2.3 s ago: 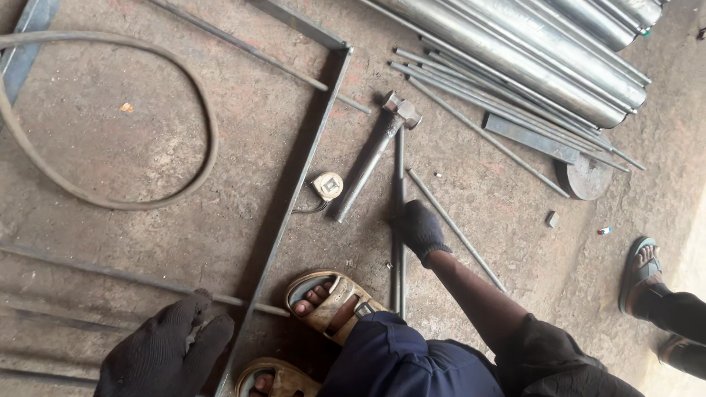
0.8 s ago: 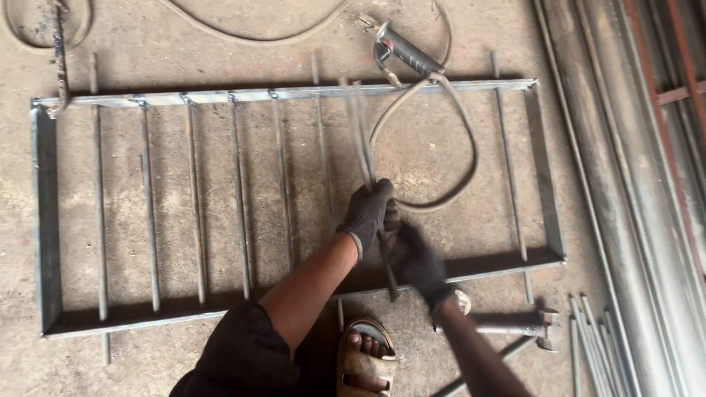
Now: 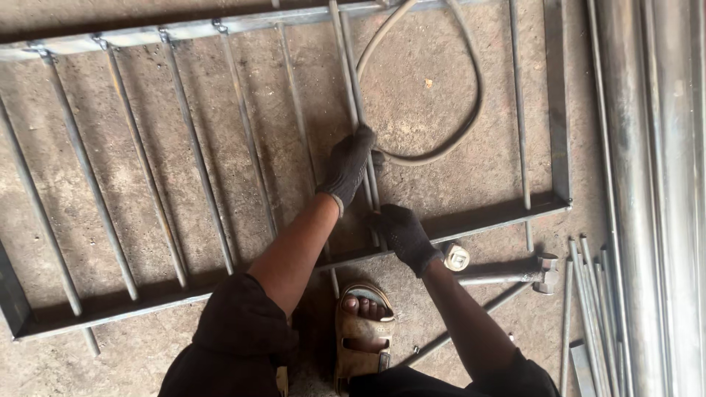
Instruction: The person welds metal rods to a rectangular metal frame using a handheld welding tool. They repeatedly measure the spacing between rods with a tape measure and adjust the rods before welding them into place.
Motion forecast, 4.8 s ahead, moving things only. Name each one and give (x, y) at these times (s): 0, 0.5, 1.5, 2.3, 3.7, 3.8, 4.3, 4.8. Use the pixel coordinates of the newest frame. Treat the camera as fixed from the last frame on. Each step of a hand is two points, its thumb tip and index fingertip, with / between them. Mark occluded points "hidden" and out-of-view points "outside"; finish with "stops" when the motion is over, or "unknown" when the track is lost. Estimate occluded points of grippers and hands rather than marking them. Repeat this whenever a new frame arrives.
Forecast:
short steel rod: (354, 121) (347, 136) (352, 135) hidden hidden (291, 151) stops
short steel rod: (364, 130) (360, 129) (365, 145) hidden hidden (304, 153) stops
left hand: (368, 129)/(377, 143) (365, 134)/(373, 146) (363, 134)/(361, 152) (147, 203)/(125, 213) (58, 394)/(65, 353) outside/(59, 356) (95, 395)/(101, 354) (135, 392)/(132, 353)
right hand: (373, 217)/(370, 216) (374, 211)/(370, 219) (378, 213)/(372, 215) (353, 237)/(372, 227) (210, 263)/(198, 237) (220, 304)/(207, 273) (251, 396)/(241, 363) outside/(228, 384)

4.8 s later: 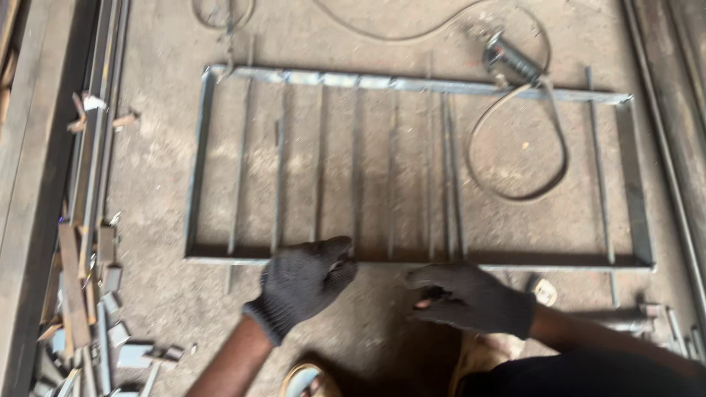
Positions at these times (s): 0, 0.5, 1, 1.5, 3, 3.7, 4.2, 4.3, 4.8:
short steel rod: (447, 174) (447, 174) (447, 174) (447, 174) (467, 170) (443, 152) (443, 135) (443, 133) (438, 140)
short steel rod: (612, 311) (612, 311) (612, 311) (612, 311) (612, 356) (519, 176) (487, 159) (491, 159) (486, 150)
left hand: (352, 267)/(347, 246) (433, 200)/(412, 198) (438, 179)/(426, 168) (440, 160)/(423, 168) (445, 168)/(436, 171) (436, 159)/(421, 162) (440, 155)/(424, 159) (441, 154)/(425, 158) (434, 156)/(420, 161)
right hand: (422, 315)/(409, 282) (435, 273)/(427, 260) (497, 212)/(491, 203) (580, 194)/(572, 196) (627, 331)/(609, 339) (516, 185)/(510, 187) (482, 170)/(478, 176) (486, 169)/(482, 177) (477, 159)/(476, 171)

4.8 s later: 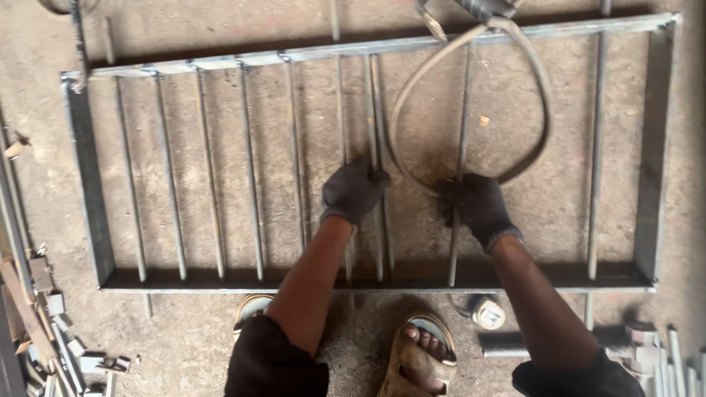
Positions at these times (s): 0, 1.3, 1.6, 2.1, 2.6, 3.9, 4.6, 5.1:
short steel rod: (375, 168) (389, 167) (390, 168) (390, 167) (395, 170) hidden (405, 198) (369, 176)
short steel rod: (461, 165) (484, 174) (486, 174) (486, 176) (514, 187) (448, 226) stops
left hand: (386, 173)/(373, 174) (401, 174)/(378, 176) (400, 174)/(378, 176) (399, 176)/(378, 177) (393, 181)/(380, 181) unknown
right hand: (444, 183)/(444, 196) (464, 182)/(477, 195) (464, 183)/(479, 195) (471, 184)/(484, 192) (497, 203)/(502, 200) outside (648, 386)/outside (517, 276)/(538, 257)

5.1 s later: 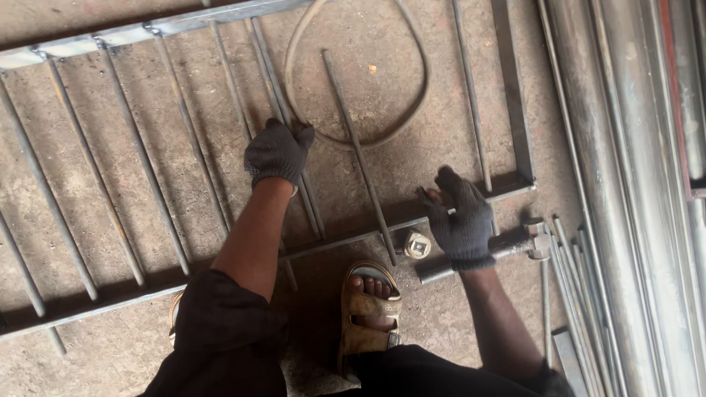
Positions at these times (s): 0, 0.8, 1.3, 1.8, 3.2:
short steel rod: (284, 129) (295, 129) (297, 126) (298, 137) (343, 133)
left hand: (313, 129)/(279, 137) (313, 122)/(304, 129) (309, 133)/(313, 138) (304, 131)/(301, 137) (356, 127)/(349, 132)
right hand: (429, 189)/(442, 170) (403, 222)/(414, 199) (407, 227)/(419, 202) (406, 230)/(414, 205) (402, 223)/(404, 198)

